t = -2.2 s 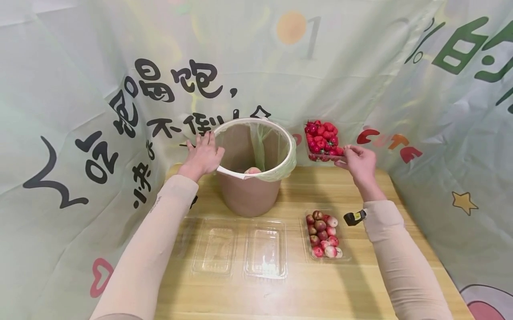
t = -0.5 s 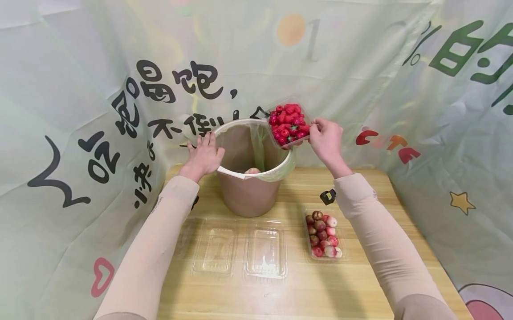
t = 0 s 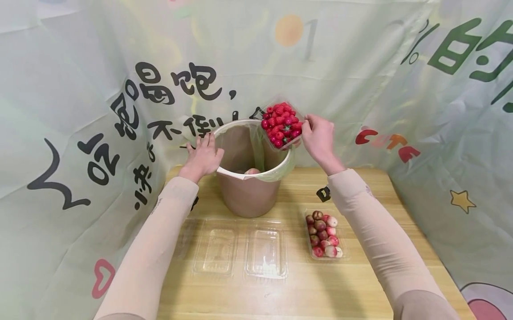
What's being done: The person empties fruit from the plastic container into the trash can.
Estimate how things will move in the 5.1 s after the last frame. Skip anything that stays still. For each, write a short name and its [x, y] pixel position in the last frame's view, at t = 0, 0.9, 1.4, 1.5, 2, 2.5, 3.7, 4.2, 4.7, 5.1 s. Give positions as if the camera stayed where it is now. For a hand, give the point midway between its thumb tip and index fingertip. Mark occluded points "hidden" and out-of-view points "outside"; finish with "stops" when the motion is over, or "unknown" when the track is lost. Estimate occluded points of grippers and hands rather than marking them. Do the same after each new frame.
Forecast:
clear plastic container: [283, 123] [272, 124] [271, 121] [271, 121] [269, 120] stops
bunch of small red fruit: [281, 124] [270, 129] [271, 126] [270, 128] [271, 133] [272, 135] [273, 135] [274, 142] stops
right hand: [310, 123] [294, 117] [295, 115] [294, 116] [294, 120] [295, 122] [291, 127] stops

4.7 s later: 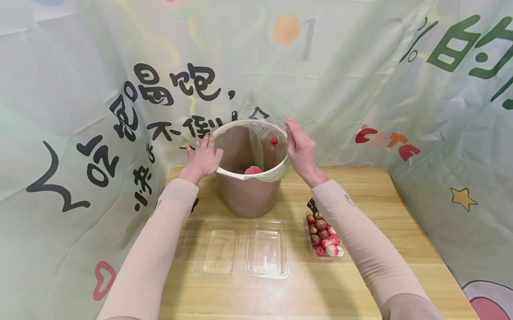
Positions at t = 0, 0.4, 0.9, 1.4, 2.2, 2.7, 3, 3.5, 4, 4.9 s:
clear plastic container: [265, 122] [266, 122] [267, 122] [275, 118] [290, 116] [301, 115] [306, 119] [310, 131] [313, 149] [311, 176]
right hand: [291, 125] [291, 125] [293, 125] [300, 124] [314, 121] [326, 125] [331, 129] [337, 139] [338, 159] [340, 177]

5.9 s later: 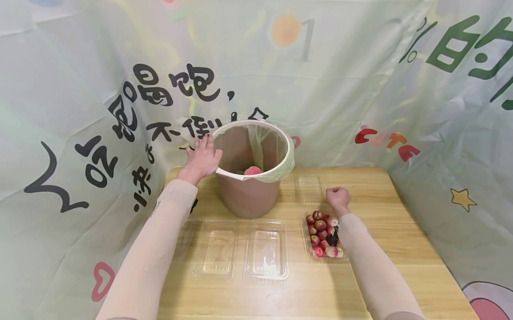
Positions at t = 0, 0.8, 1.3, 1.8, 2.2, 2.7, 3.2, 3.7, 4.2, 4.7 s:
clear plastic container: [324, 236] [324, 236] [324, 236] [324, 236] [324, 237] [323, 238] [322, 233] [324, 215] [323, 189] [321, 163]
bunch of small pink and brown fruit: [323, 235] [323, 235] [323, 235] [323, 235] [323, 235] [323, 236] [321, 230] [323, 212] [323, 187] [321, 161]
right hand: [335, 193] [337, 198] [343, 208] [345, 219] [342, 228] [342, 230] [341, 224] [344, 205] [343, 179] [342, 154]

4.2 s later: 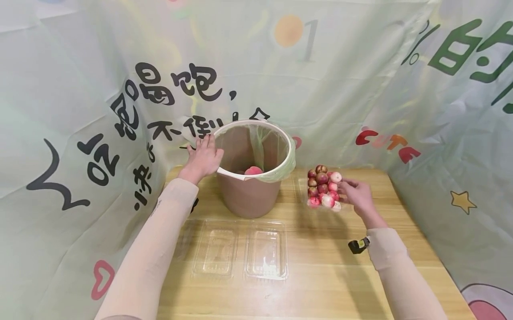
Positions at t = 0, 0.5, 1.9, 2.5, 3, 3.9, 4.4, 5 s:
clear plastic container: [324, 189] [322, 164] [283, 132] [275, 129] [271, 128] [264, 126] [260, 126] [256, 127]
bunch of small pink and brown fruit: [324, 188] [322, 162] [283, 130] [276, 127] [271, 128] [263, 127] [261, 127] [263, 147]
right hand: [344, 180] [344, 155] [305, 117] [296, 111] [292, 109] [281, 110] [277, 113] [277, 111]

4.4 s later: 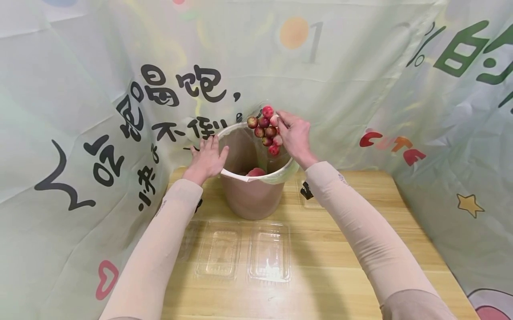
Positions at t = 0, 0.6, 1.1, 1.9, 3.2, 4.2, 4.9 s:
clear plastic container: [264, 127] [260, 128] [262, 129] [263, 126] [276, 120] [297, 118] [309, 123]
bunch of small pink and brown fruit: [265, 129] [267, 148] [252, 171] stops
right hand: [281, 114] [281, 112] [284, 111] [284, 109] [301, 106] [322, 104] [334, 110]

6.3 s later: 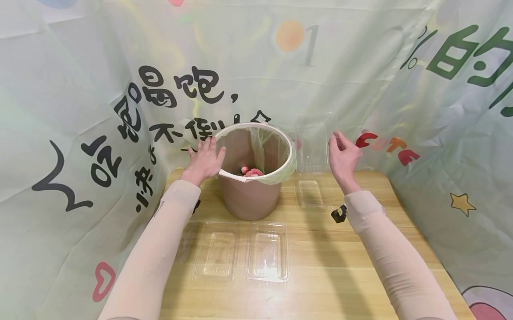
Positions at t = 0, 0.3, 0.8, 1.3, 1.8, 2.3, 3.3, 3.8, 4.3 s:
clear plastic container: [313, 145] [313, 150] [315, 157] [315, 166] [317, 175] [317, 186] [321, 210] [321, 217] [320, 221]
right hand: [338, 132] [339, 137] [340, 145] [342, 154] [341, 163] [339, 177] [343, 202] [341, 208] [341, 213]

